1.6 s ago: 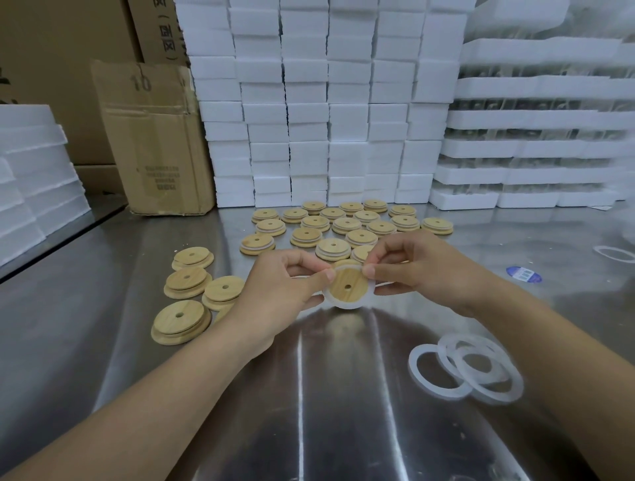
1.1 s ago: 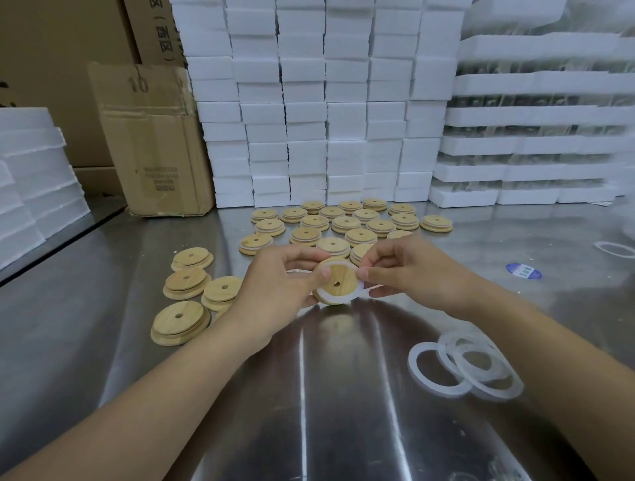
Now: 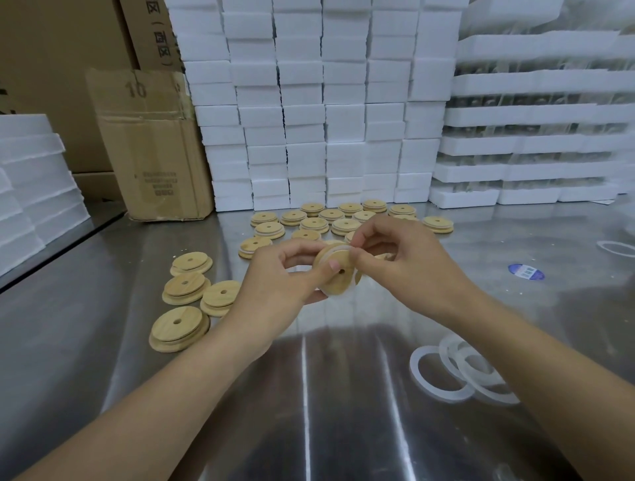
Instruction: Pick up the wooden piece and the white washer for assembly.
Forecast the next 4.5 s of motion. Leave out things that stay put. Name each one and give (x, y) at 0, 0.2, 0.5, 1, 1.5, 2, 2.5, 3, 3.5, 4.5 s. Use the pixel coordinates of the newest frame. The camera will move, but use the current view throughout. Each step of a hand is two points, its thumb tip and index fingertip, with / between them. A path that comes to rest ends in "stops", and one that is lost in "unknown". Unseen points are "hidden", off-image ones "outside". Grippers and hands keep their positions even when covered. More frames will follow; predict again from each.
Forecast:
round wooden lid with hole: (335, 271) (338, 276) (336, 275) (339, 273) (338, 274) (338, 274) (340, 267) (335, 290) (337, 291) (330, 289)
white silicone washer: (338, 268) (339, 274) (337, 273) (339, 271) (340, 273) (338, 273) (340, 266) (335, 288) (337, 289) (330, 289)
left hand: (336, 260)/(333, 247) (335, 260)/(331, 253) (332, 261)/(331, 257) (330, 258)/(328, 255) (334, 258)/(331, 251) (332, 259)/(331, 257) (324, 255)/(324, 250) (336, 270)/(334, 265) (337, 275)/(337, 269) (332, 267)/(336, 263)
right hand: (353, 253)/(355, 253) (350, 255)/(349, 258) (353, 252)/(354, 258) (355, 255)/(361, 256) (346, 256)/(349, 255) (356, 252)/(359, 259) (357, 256)/(363, 259) (340, 268)/(345, 273) (351, 265)/(352, 271) (340, 271)/(346, 275)

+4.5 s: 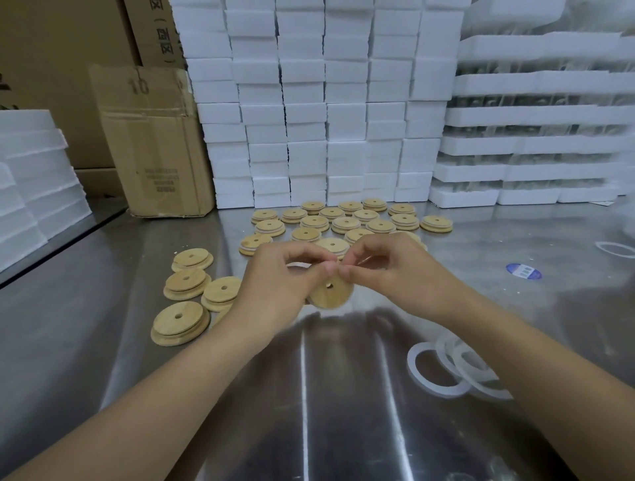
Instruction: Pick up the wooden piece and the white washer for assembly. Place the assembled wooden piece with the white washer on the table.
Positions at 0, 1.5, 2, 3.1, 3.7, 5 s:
round wooden lid with hole: (329, 286) (406, 240) (406, 238) (406, 238) (406, 238) hidden
white silicone washer: (329, 286) (406, 243) (406, 241) (406, 241) (406, 241) hidden
round wooden lid with hole: (222, 293) (222, 293) (227, 295) (323, 277) (303, 266) (339, 280)
white silicone washer: (439, 369) (439, 369) (439, 369) (389, 353) (342, 317) (341, 274)
left hand: (332, 264)/(336, 260) (319, 243)/(329, 240) (246, 279)/(230, 265) (343, 273)/(317, 258) (305, 259)/(314, 242) (332, 261)/(356, 247)
right hand: (339, 268)/(345, 272) (396, 241)/(423, 225) (417, 334)/(404, 320) (374, 334)/(363, 326) (337, 296)/(340, 295) (348, 260)/(348, 262)

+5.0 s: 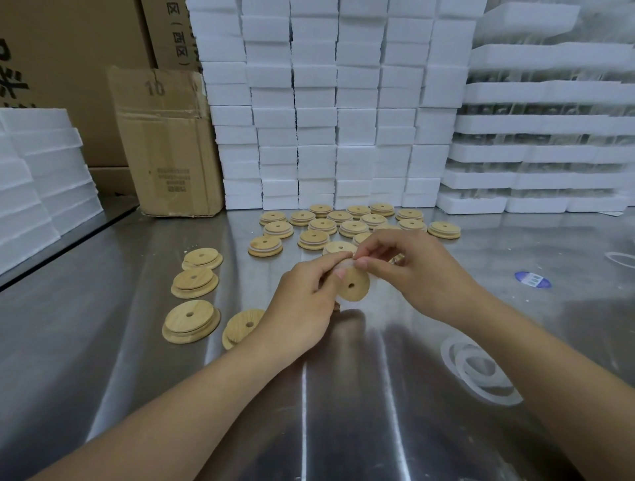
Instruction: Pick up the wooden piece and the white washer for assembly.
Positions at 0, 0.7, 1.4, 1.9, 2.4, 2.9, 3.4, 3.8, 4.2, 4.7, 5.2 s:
round wooden lid with hole: (350, 283) (344, 261) (335, 269) (336, 267) (341, 278) (313, 233) (333, 267) (341, 264) (336, 251) (339, 286) (340, 289)
white silicone washer: (351, 278) (345, 260) (338, 268) (338, 264) (343, 274) (316, 230) (337, 263) (344, 261) (338, 249) (340, 284) (340, 287)
left hand: (342, 264)/(367, 251) (322, 250)/(333, 236) (342, 259)/(348, 238) (344, 263)/(348, 242) (345, 266)/(344, 246) (307, 226)/(304, 214) (345, 263)/(336, 247) (344, 263)/(339, 243) (332, 251)/(322, 238) (350, 281)/(349, 257) (353, 283)/(360, 261)
right hand: (358, 263)/(358, 266) (368, 253)/(368, 256) (353, 259)/(357, 258) (352, 261)/(361, 268) (356, 264)/(362, 267) (393, 253)/(395, 260) (353, 255)/(355, 255) (366, 244)/(367, 253) (357, 245)/(363, 251) (349, 263)/(352, 268) (351, 266)/(352, 272)

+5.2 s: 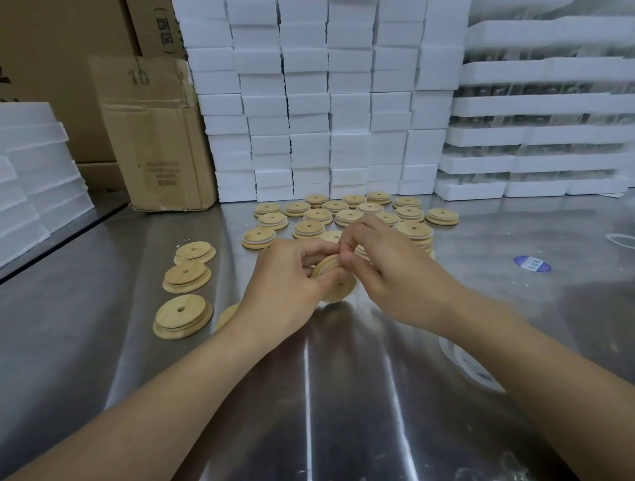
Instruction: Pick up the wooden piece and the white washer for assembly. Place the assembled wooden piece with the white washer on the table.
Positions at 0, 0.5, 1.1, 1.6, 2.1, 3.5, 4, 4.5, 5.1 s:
round wooden lid with hole: (333, 279) (335, 265) (338, 260) (327, 248) (343, 235) (346, 288) (376, 237) (367, 234) (352, 209)
white silicone washer: (334, 277) (337, 261) (339, 258) (329, 250) (343, 239) (346, 290) (376, 239) (367, 237) (352, 211)
round wooden lid with hole: (228, 316) (228, 316) (228, 316) (228, 316) (228, 316) (228, 316) (238, 307) (240, 303) (273, 291)
left hand: (347, 272)/(355, 250) (344, 260)/(342, 241) (333, 247)/(332, 233) (328, 244)/(327, 221) (333, 252)/(330, 231) (300, 331)/(299, 290) (287, 321)/(286, 288) (288, 325)/(288, 283) (295, 320)/(302, 274)
right hand: (346, 255)/(346, 262) (359, 232)/(366, 252) (351, 227)/(361, 248) (350, 235)/(352, 241) (364, 248)/(357, 231) (343, 296)/(345, 262) (375, 241)/(382, 230) (374, 256)/(372, 232) (371, 258)/(374, 235)

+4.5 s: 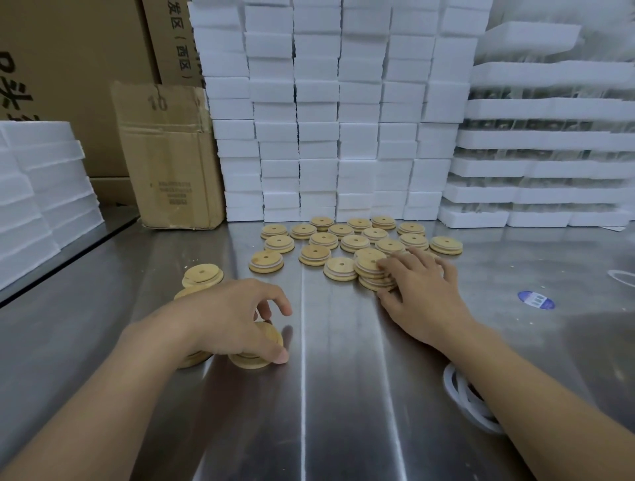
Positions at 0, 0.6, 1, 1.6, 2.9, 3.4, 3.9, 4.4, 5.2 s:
round wooden lid with hole: (372, 262) (358, 236) stops
white silicone washer: (372, 265) (358, 238) stops
round wooden lid with hole: (255, 346) (288, 335) (328, 336) (339, 325) (340, 312) (330, 320) (327, 320) (330, 318) (327, 312)
white silicone washer: (482, 407) (482, 407) (482, 407) (489, 403) (338, 308) (328, 314) (316, 315) (334, 312) (331, 309)
white silicone washer: (470, 388) (470, 388) (470, 388) (476, 388) (339, 306) (330, 312) (318, 312) (335, 310) (333, 307)
left hand: (295, 358)/(296, 314) (302, 353)/(310, 305) (350, 340)/(349, 288) (367, 331)/(348, 302) (338, 289)/(349, 261) (333, 292)/(346, 274) (327, 295)/(340, 275) (329, 292)/(339, 274) (327, 292)/(335, 284)
right hand: (380, 287)/(378, 262) (377, 288)/(380, 265) (425, 283)/(440, 292) (465, 375)/(463, 369) (349, 289)/(353, 285) (344, 294)/(343, 290) (338, 307)/(337, 292) (352, 291)/(349, 292) (353, 290)/(353, 294)

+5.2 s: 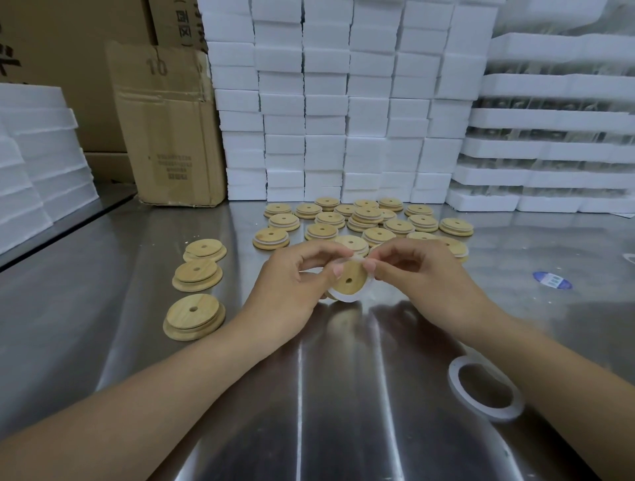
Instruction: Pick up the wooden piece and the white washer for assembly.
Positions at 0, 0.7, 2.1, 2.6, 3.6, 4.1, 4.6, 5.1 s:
white silicone washer: (348, 279) (349, 285) (352, 286) (348, 283) (355, 286) (358, 288) (354, 285) (346, 284)
white silicone washer: (348, 279) (348, 285) (352, 286) (347, 283) (505, 366) stops
left hand: (340, 265)/(349, 256) (342, 270)/(350, 265) (345, 272)/(349, 269) (345, 267)/(358, 255) (349, 274)/(356, 260) (350, 276)/(349, 270) (340, 270)/(334, 274) (343, 272)/(348, 253)

